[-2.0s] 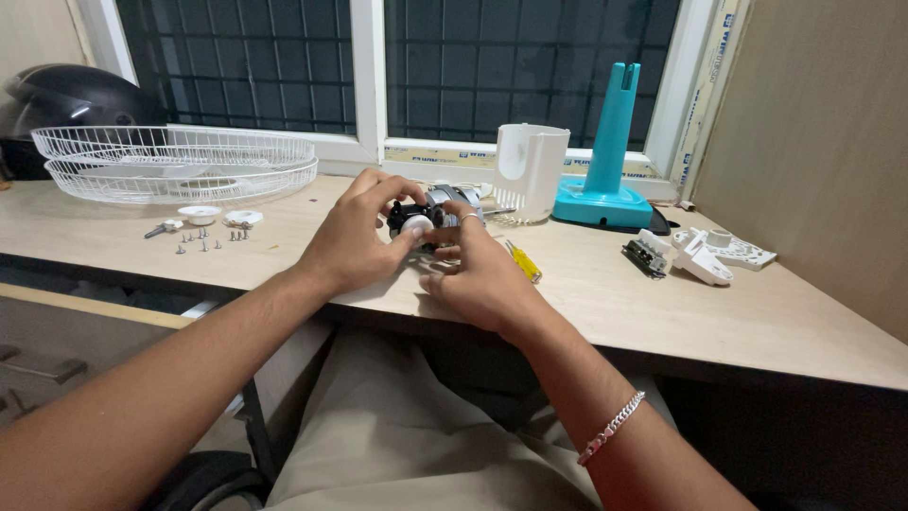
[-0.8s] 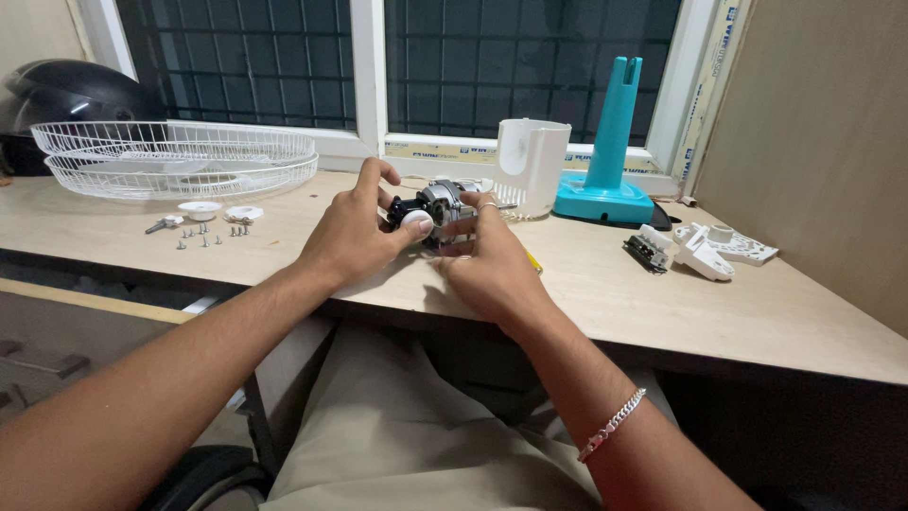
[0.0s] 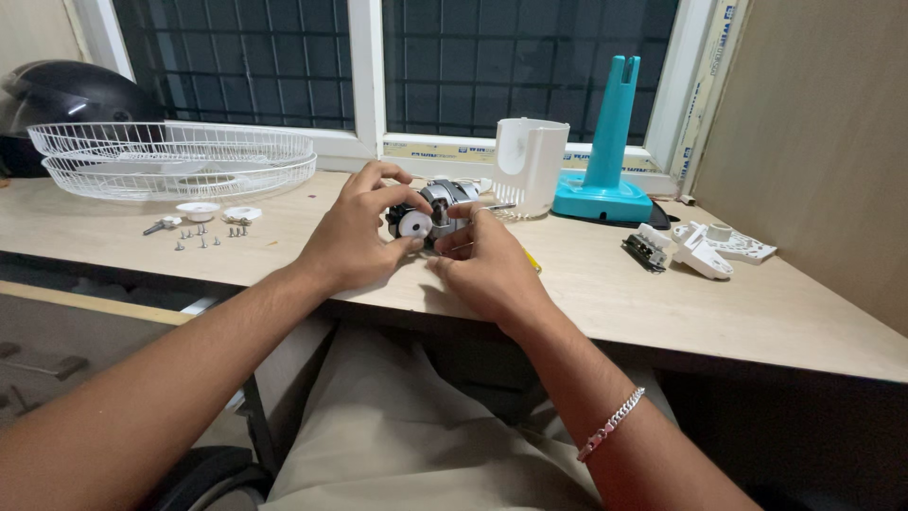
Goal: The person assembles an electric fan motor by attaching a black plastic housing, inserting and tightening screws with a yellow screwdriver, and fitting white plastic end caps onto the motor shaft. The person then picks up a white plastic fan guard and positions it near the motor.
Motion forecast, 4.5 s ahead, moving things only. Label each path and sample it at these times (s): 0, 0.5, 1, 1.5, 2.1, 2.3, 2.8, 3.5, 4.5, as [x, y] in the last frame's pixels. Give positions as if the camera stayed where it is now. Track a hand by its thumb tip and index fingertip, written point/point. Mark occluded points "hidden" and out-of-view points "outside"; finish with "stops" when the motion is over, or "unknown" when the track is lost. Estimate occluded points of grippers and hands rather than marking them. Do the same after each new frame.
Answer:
left hand: [420, 248]/[422, 218] [417, 257]/[430, 220] [380, 244]/[392, 185] [359, 211]/[369, 186] [375, 213]/[381, 206] [377, 213]/[381, 206] [386, 211]/[380, 218] [384, 228]/[382, 207] [386, 221]/[387, 212]
right hand: [433, 264]/[454, 215] [433, 265]/[454, 217] [437, 264]/[460, 216] [452, 265]/[471, 214] [463, 266]/[468, 224] [462, 266]/[468, 223] [455, 270]/[466, 225] [451, 266]/[453, 235] [455, 258]/[470, 219]

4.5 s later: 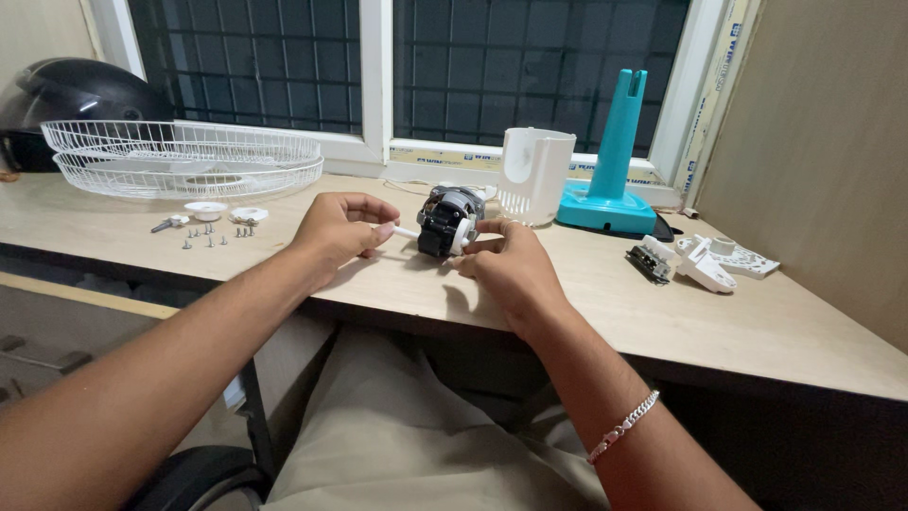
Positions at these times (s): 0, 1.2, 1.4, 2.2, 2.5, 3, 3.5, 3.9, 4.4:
small metal screw: [186, 244] hidden hidden [482, 220] [473, 222] hidden hidden hidden hidden
left hand: [394, 227]/[395, 218] [185, 235]/[183, 219] [201, 248]/[182, 240] [492, 200]/[486, 215] [475, 204]/[472, 222] [453, 228]/[451, 219] [463, 250]/[450, 218] [440, 245]/[436, 218] [427, 245]/[424, 216]
right hand: [462, 265]/[478, 228] [306, 266]/[306, 264] [318, 268]/[316, 265] [486, 218]/[486, 218] [475, 226]/[476, 220] [481, 235]/[479, 240] [494, 266]/[494, 247] [473, 251]/[490, 242] [465, 261]/[463, 251]

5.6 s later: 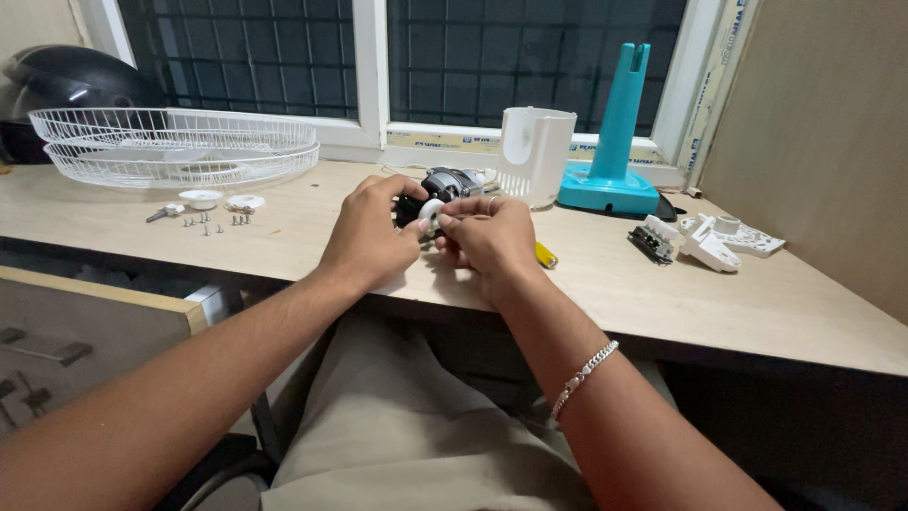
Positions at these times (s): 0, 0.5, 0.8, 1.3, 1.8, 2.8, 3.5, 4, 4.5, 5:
right hand: [440, 214]/[440, 214] [436, 212]/[439, 214] [433, 209]/[435, 214] [442, 210]/[451, 206] [438, 211]/[464, 188] stops

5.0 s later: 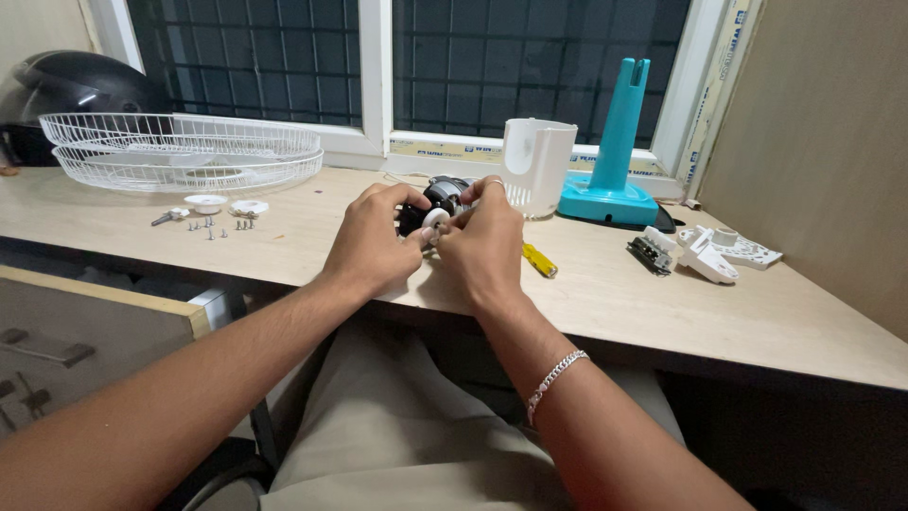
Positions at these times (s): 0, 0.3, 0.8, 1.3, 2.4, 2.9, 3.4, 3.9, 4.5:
electric fan motor with black gearbox and white wheel: [440, 203] [440, 203] [439, 202] [441, 203] [453, 205] [456, 213] stops
yellow screwdriver: [536, 258] [536, 258] [536, 258] [536, 258] [536, 258] [539, 254] [496, 251] stops
left hand: [427, 235]/[423, 210] [428, 234]/[424, 209] [426, 235]/[422, 209] [436, 239]/[428, 204] [442, 239]/[444, 230] stops
right hand: [438, 226]/[465, 201] [448, 223]/[466, 199] [436, 225]/[466, 203] [446, 223]/[468, 205] [464, 226]/[476, 213] [547, 260]/[559, 259] [509, 257]/[513, 261] [506, 260]/[509, 264] [487, 260]/[502, 252]

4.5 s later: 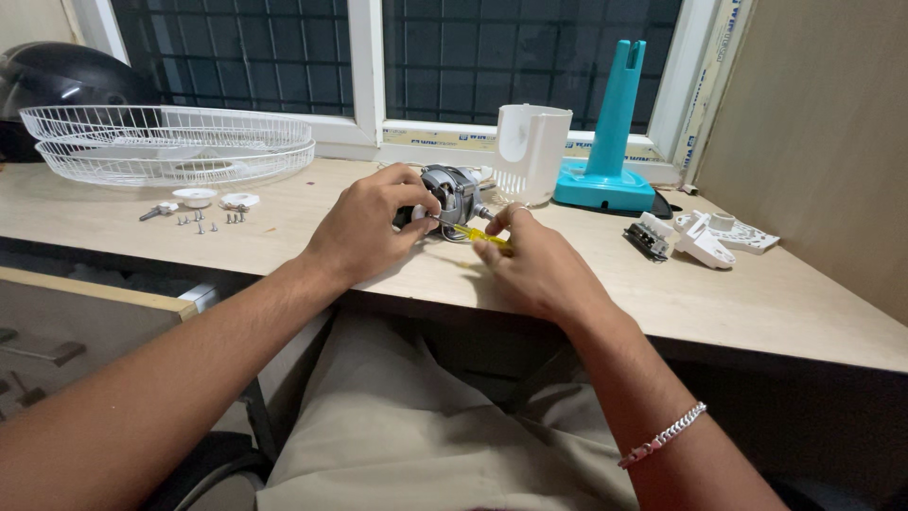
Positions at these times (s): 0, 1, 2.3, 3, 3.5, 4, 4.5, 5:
yellow screwdriver: [482, 237] [478, 232] [490, 229] [489, 229] [465, 225] [466, 225] [483, 228] [476, 228]
left hand: [430, 225]/[434, 216] [430, 227]/[434, 215] [429, 240]/[433, 199] [431, 241]/[434, 198] [430, 241]/[434, 200] [430, 243]/[435, 199] [428, 238]/[425, 187] [419, 245]/[414, 192]
right hand: [479, 247]/[494, 239] [478, 242]/[494, 234] [460, 229]/[487, 235] [457, 230]/[485, 227] [465, 218]/[482, 236] [467, 218]/[485, 245] [463, 239]/[484, 231] [448, 229]/[462, 222]

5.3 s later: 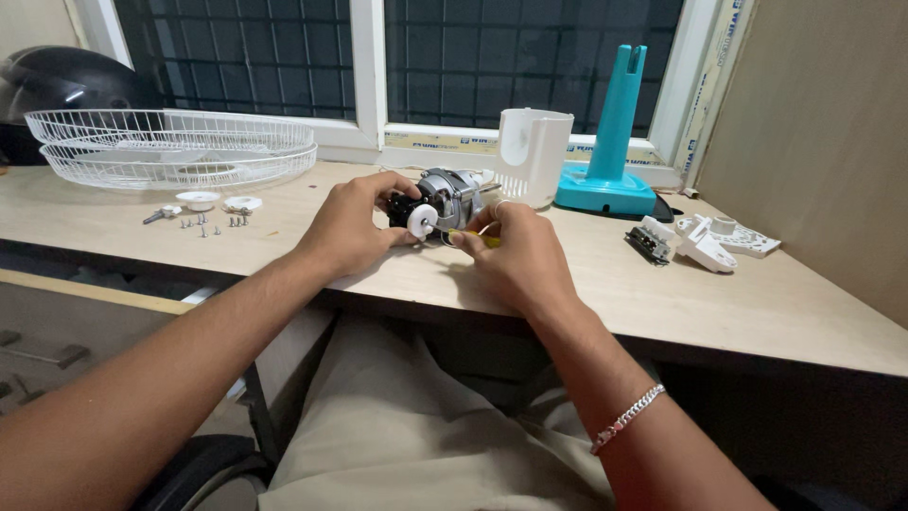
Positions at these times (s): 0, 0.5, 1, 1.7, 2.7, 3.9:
yellow screwdriver: [478, 238] [482, 245] [483, 234] [475, 244] [494, 253] [479, 248]
small metal screw: [428, 224] [433, 231] [438, 233] [442, 232] [442, 238] [446, 241]
right hand: [455, 240]/[471, 238] [469, 256]/[487, 241] [488, 257]/[498, 240] [481, 241]/[490, 248] [475, 259]/[495, 228] [476, 240]/[483, 250]

